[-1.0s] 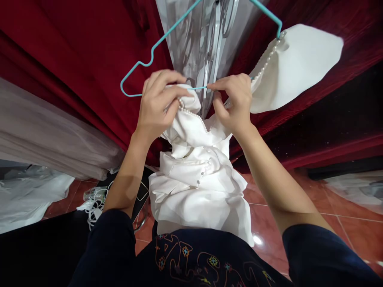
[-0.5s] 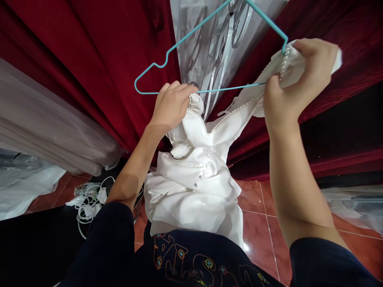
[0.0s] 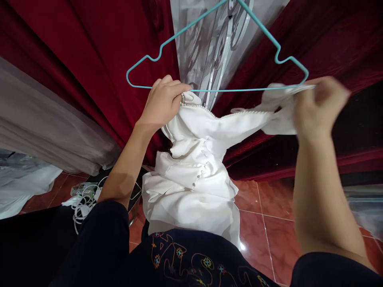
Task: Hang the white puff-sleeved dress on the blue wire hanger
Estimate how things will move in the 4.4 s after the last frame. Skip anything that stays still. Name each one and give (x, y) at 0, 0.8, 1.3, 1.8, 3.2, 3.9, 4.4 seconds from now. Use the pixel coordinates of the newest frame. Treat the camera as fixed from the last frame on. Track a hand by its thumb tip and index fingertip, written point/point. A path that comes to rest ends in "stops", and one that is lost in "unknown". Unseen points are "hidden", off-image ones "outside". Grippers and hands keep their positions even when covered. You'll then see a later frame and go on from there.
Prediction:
white puff-sleeved dress: (194, 159) (201, 166) (199, 162) (202, 162) (198, 159) (200, 163) (201, 159)
blue wire hanger: (221, 54) (232, 54) (232, 56) (230, 52) (223, 53) (223, 53) (228, 54)
left hand: (179, 95)/(192, 94) (171, 116)/(176, 114) (139, 47)/(131, 70) (177, 68)/(173, 55) (190, 95)/(200, 98) (186, 88)/(193, 70) (138, 50)/(148, 55)

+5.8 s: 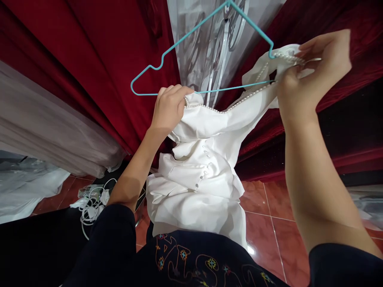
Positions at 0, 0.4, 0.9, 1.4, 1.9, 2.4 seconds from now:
blue wire hanger: (220, 52) (215, 53) (218, 54) (227, 52) (223, 56) (229, 57)
left hand: (178, 98)/(191, 96) (176, 97)/(189, 96) (178, 98)/(190, 97) (183, 99)/(196, 98) (166, 113)/(165, 107) (141, 65)/(131, 77)
right hand: (286, 79)/(298, 61) (261, 82)/(264, 57) (321, 65)/(317, 51) (256, 106)/(250, 90) (234, 101)/(222, 96) (235, 96)/(226, 96)

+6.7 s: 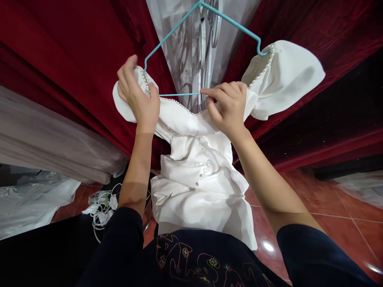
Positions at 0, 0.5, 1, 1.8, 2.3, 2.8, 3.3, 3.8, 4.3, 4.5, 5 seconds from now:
blue wire hanger: (202, 54) (205, 56) (204, 55) (201, 52) (196, 56) (202, 55) (215, 53) stops
left hand: (152, 73)/(141, 62) (116, 87)/(123, 89) (138, 116)/(138, 121) (178, 95)/(185, 97) (172, 97)/(178, 99) (178, 96)/(185, 98) (176, 105)/(183, 99) (138, 102)/(130, 102) (134, 74)/(119, 73) (144, 57)/(133, 62) (157, 80)/(156, 69)
right hand: (209, 98)/(199, 94) (211, 94)/(203, 94) (211, 94)/(205, 94) (214, 93)/(232, 57) (286, 42)/(280, 44) (236, 103)/(221, 99) (223, 92)/(219, 97) (220, 91)/(216, 94) (221, 92)/(217, 94) (218, 94)/(213, 95) (220, 92)/(216, 95)

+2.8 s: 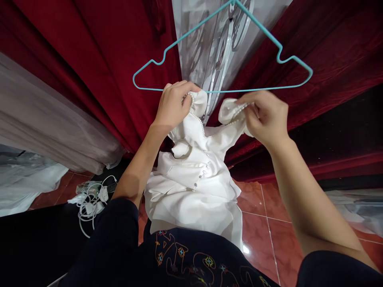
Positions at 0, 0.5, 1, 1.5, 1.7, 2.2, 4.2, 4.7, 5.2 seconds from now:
blue wire hanger: (226, 54) (241, 54) (235, 55) (237, 55) (235, 53) (236, 54) hidden (229, 54) (228, 55)
left hand: (193, 92)/(198, 95) (190, 101)/(198, 96) (148, 92)/(139, 90) (150, 61)/(133, 57) (167, 43)/(153, 47) (173, 72)/(175, 59) unknown
right hand: (249, 109)/(236, 103) (240, 96)/(234, 100) (237, 94)/(232, 97) (237, 96)/(231, 97) (233, 96)/(227, 97) (236, 95)/(231, 98) (325, 82)/(348, 61) (299, 68)/(314, 46) (273, 62)/(278, 46)

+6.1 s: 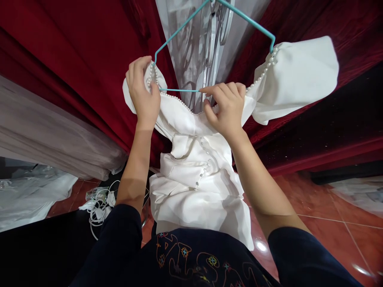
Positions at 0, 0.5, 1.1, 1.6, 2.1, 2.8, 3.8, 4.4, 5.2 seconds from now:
blue wire hanger: (214, 52) (213, 51) (212, 53) (210, 51) (213, 52) (205, 51) (222, 53) (219, 52) (223, 52)
left hand: (152, 71)/(152, 60) (126, 71)/(126, 64) (145, 112)/(152, 109) (182, 89)/(190, 87) (185, 97)/(192, 98) (182, 96)/(186, 99) (187, 105)/(199, 98) (123, 85)/(120, 99) (167, 71)/(168, 72)
right hand: (207, 100)/(198, 95) (207, 98)/(201, 93) (212, 95)/(204, 94) (207, 101)/(200, 97) (240, 85)/(237, 71) (299, 58)/(294, 49) (228, 97)/(223, 98) (224, 91)/(220, 94) (228, 92)/(224, 94)

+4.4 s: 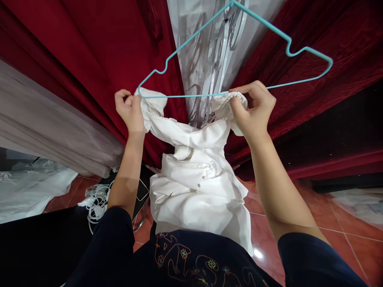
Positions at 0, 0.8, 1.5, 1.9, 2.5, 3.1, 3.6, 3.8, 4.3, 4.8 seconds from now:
blue wire hanger: (230, 56) (235, 56) (225, 54) (225, 55) (220, 54) (225, 58) (223, 58) (229, 56) (225, 55) (225, 58)
left hand: (133, 83)/(129, 97) (177, 72)/(177, 73) (192, 97)/(209, 98) (193, 99)/(210, 99) (191, 98)/(206, 99) (203, 100)/(212, 96) (154, 71)/(163, 63) (140, 65)/(153, 67) (150, 115)/(156, 116) (183, 100)/(193, 97)

